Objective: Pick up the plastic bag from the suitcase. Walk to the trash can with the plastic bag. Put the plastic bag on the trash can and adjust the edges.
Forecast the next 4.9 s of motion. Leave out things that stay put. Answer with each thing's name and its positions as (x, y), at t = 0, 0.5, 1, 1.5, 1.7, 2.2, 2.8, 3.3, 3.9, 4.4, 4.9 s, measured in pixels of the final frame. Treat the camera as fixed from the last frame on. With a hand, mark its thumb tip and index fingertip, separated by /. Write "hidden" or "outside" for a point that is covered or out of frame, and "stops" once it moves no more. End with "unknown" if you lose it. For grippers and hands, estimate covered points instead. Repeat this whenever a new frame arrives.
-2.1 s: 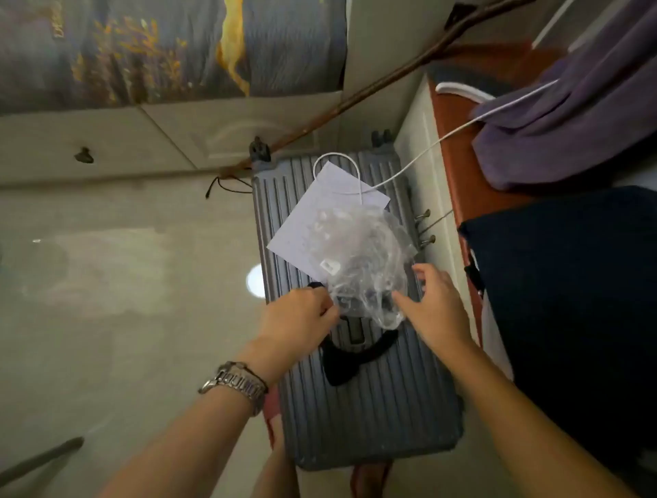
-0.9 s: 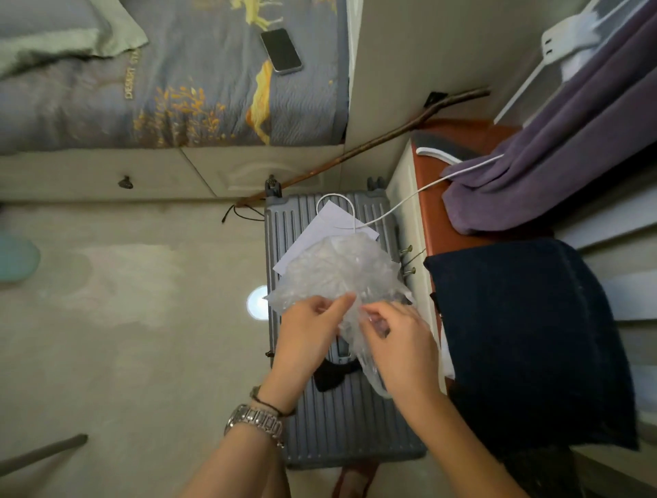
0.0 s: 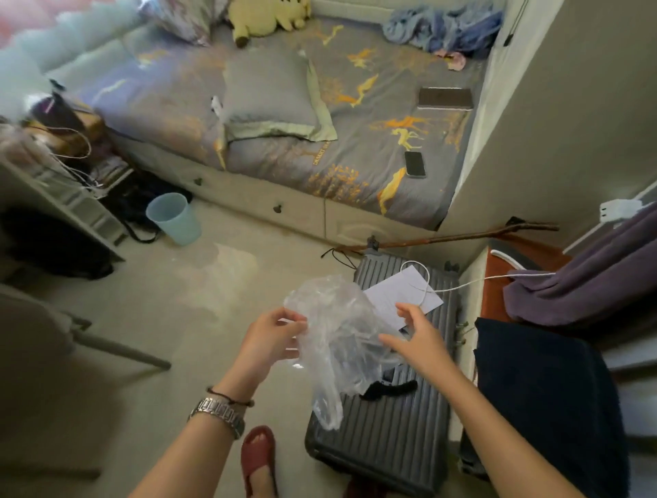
clear plastic bag: (337, 339) (168, 340) (21, 333) (64, 270) (83, 238) (104, 189) (85, 150) (102, 127) (113, 135) (130, 151) (144, 142)
left hand: (305, 325)/(304, 325) (130, 324)/(131, 324) outside (5, 236)/(19, 242) (21, 208)/(29, 211) (70, 193)/(72, 196) (62, 155)/(63, 157) (79, 137)/(79, 138) (100, 145)/(96, 145) (126, 165)/(122, 163) (132, 161)/(130, 158)
right hand: (376, 335)/(393, 304) (223, 332)/(249, 294) (118, 326)/(139, 288) (104, 281)/(125, 258) (120, 242)/(132, 237) (134, 154)/(130, 172) (103, 138)/(105, 142) (122, 119)/(126, 114) (131, 136)/(133, 127) (146, 138)/(141, 143) (142, 128)/(153, 140)

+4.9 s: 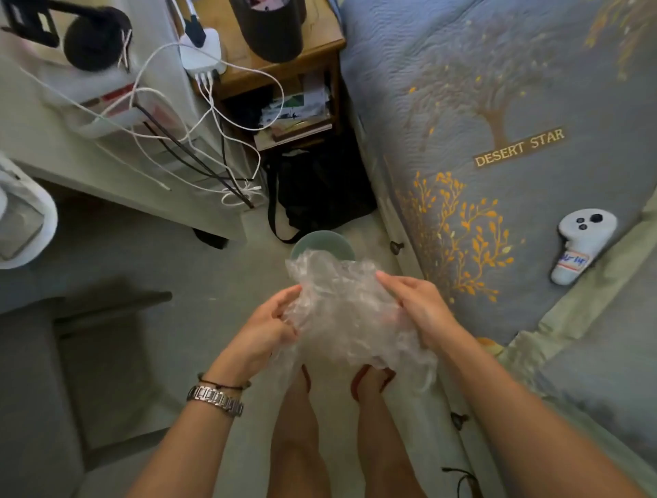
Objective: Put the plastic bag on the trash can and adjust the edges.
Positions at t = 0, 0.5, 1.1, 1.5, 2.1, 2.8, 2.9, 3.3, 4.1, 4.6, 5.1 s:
clear plastic bag: (347, 313) (321, 311) (308, 296) (296, 298) (302, 325) (299, 325) (299, 324) (308, 308) (304, 311) (328, 299) (325, 293)
left hand: (293, 339)/(302, 288) (266, 329)/(288, 283) (241, 323)/(256, 282) (262, 252)/(271, 258) (250, 262)/(267, 279) (239, 271)/(258, 284) (235, 267)/(257, 281) (259, 293)/(239, 257) (271, 313)/(268, 257) (324, 299)/(312, 261) (312, 296)/(316, 260)
right hand: (372, 271)/(373, 284) (355, 270)/(357, 284) (378, 262)/(380, 264) (351, 270)/(356, 263) (367, 256)/(340, 280) (331, 308)/(354, 267) (333, 305)/(363, 262) (346, 291)/(385, 260) (328, 317)/(358, 258) (326, 298)/(339, 260) (334, 288)/(332, 260)

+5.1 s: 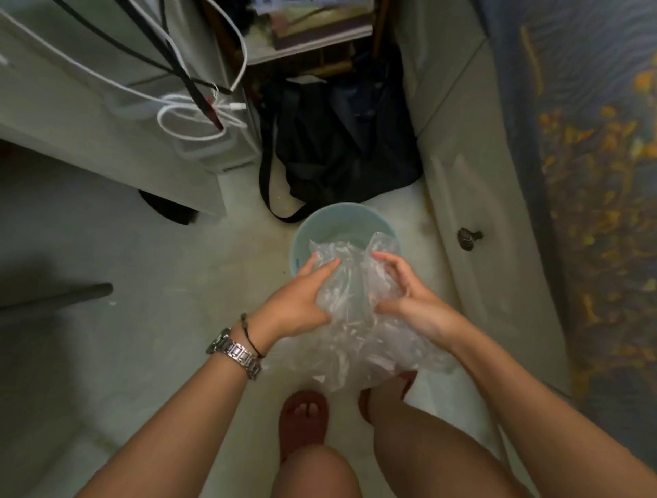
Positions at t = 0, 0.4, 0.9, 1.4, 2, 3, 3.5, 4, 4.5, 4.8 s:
clear plastic bag: (354, 313) (353, 290) (352, 282) (344, 292) (347, 278) (346, 278) (348, 269) (347, 259) (347, 262) (346, 269)
left hand: (330, 317)/(339, 252) (340, 275)/(347, 232) (341, 258)/(348, 215) (319, 297)/(326, 256) (315, 248)/(326, 234) (324, 287)/(334, 271) (307, 245)/(323, 245) (296, 215)/(317, 200) (285, 217)/(290, 202) (320, 283)/(322, 266)
right hand: (373, 308)/(369, 255) (362, 273)/(354, 236) (350, 256)/(349, 223) (370, 307)/(360, 267) (377, 253)/(371, 241) (391, 255)/(382, 233) (397, 233)/(385, 209) (384, 218)/(377, 203) (398, 226)/(401, 209) (382, 285)/(385, 269)

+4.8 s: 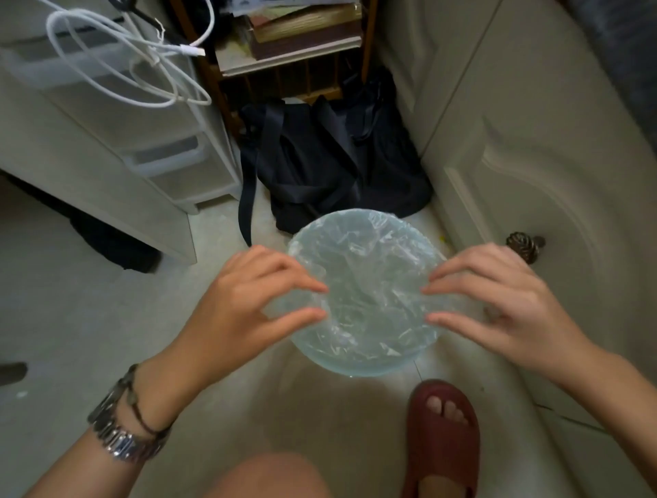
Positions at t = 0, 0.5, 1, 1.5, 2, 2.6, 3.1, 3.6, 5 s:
left hand: (325, 314)/(326, 289) (316, 360)/(316, 357) (312, 376)/(311, 377) (316, 326)/(287, 244) (319, 294)/(292, 242) (331, 306)/(333, 259) (317, 324)/(317, 241) (368, 288)/(382, 259) (317, 295)/(290, 236)
right hand: (424, 313)/(423, 288) (435, 336)/(437, 336) (430, 350)/(425, 348) (449, 288)/(444, 244) (439, 258)/(423, 229) (397, 286)/(386, 259) (402, 305)/(394, 240) (380, 325)/(392, 289) (401, 274)/(416, 224)

